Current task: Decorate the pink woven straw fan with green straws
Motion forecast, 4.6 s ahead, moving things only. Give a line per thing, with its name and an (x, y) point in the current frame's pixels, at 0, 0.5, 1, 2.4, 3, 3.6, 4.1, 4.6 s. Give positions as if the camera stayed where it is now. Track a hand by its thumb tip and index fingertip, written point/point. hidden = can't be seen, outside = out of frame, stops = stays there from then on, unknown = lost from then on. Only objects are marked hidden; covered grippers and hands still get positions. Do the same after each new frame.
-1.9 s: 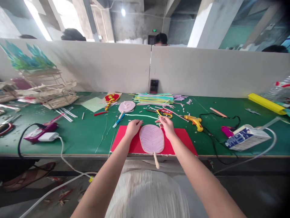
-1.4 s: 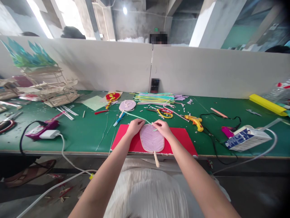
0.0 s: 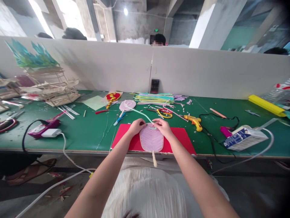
light green straw: (144, 114) (161, 105) (160, 106) (162, 107) (163, 108) (163, 105) (165, 106) (167, 106)
left hand: (146, 125)/(146, 125) (146, 124)/(146, 125) (146, 124)/(146, 125) (146, 118)/(145, 119) (148, 122)/(148, 124) (147, 120)/(147, 120) stops
right hand: (153, 123)/(153, 122) (157, 119)/(157, 117) (157, 117)/(157, 118) (153, 116)/(154, 117) (156, 115)/(156, 115) (151, 118)/(149, 118) stops

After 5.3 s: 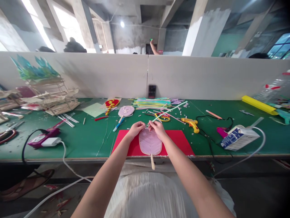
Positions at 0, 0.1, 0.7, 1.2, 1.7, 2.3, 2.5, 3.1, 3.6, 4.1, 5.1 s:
light green straw: (167, 112) (165, 109) (164, 109) (168, 107) (166, 107) (163, 105) (164, 105) (166, 107) (169, 109) (165, 107) (173, 120)
left hand: (146, 125)/(145, 126) (146, 126)/(145, 127) (147, 126)/(145, 127) (147, 125)/(147, 131) (148, 126)/(146, 132) stops

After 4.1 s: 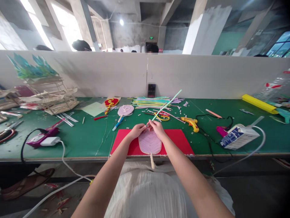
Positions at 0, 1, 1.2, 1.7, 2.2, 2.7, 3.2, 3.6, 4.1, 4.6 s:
light green straw: (165, 107) (172, 119) (171, 128) (169, 125) (172, 133) (178, 133) (175, 133) (175, 134) (177, 134) (177, 132)
left hand: (147, 126)/(144, 132) (146, 126)/(144, 130) (146, 127)/(144, 130) (145, 124)/(144, 129) (145, 125)/(144, 129) (146, 125)/(147, 124) stops

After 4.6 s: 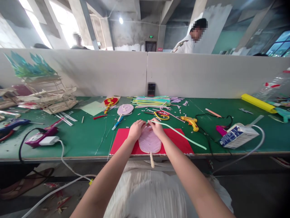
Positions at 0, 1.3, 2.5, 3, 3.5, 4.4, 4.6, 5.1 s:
light green straw: (177, 131) (176, 130) (176, 132) (176, 132) (174, 134) (148, 147) (134, 136) (123, 121)
right hand: (148, 121)/(150, 123) (148, 121)/(149, 124) (148, 121)/(149, 123) (148, 121)/(150, 124) (148, 122)/(147, 122) (154, 117)/(154, 120) (155, 116)/(155, 118) (150, 119)/(150, 121)

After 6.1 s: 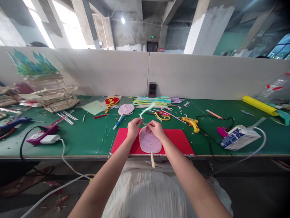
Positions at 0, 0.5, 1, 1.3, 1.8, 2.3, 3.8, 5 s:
light green straw: (143, 112) (168, 135) (151, 141) (155, 118) (130, 129) (130, 139) (127, 135) (129, 134)
left hand: (143, 121)/(144, 120) (151, 120)/(151, 119) (155, 116)/(155, 119) (155, 120)/(154, 123) (150, 121)/(150, 122) (153, 118)/(152, 122) (149, 120)/(149, 122) (150, 119)/(150, 123)
right hand: (146, 124)/(148, 126) (152, 120)/(153, 123) (156, 118)/(156, 120) (156, 117)/(156, 119) (155, 117)/(154, 120) (154, 118)/(154, 121) stops

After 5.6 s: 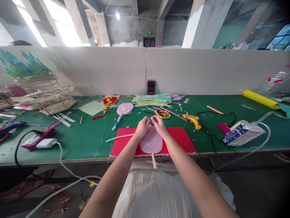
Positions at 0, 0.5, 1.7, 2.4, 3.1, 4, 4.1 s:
light green straw: (128, 136) (128, 136) (127, 135) (129, 129) (129, 133) stops
left hand: (150, 119)/(148, 124) (150, 119)/(148, 124) (149, 120)/(149, 123) (150, 120)/(151, 117) (150, 121)/(151, 124) stops

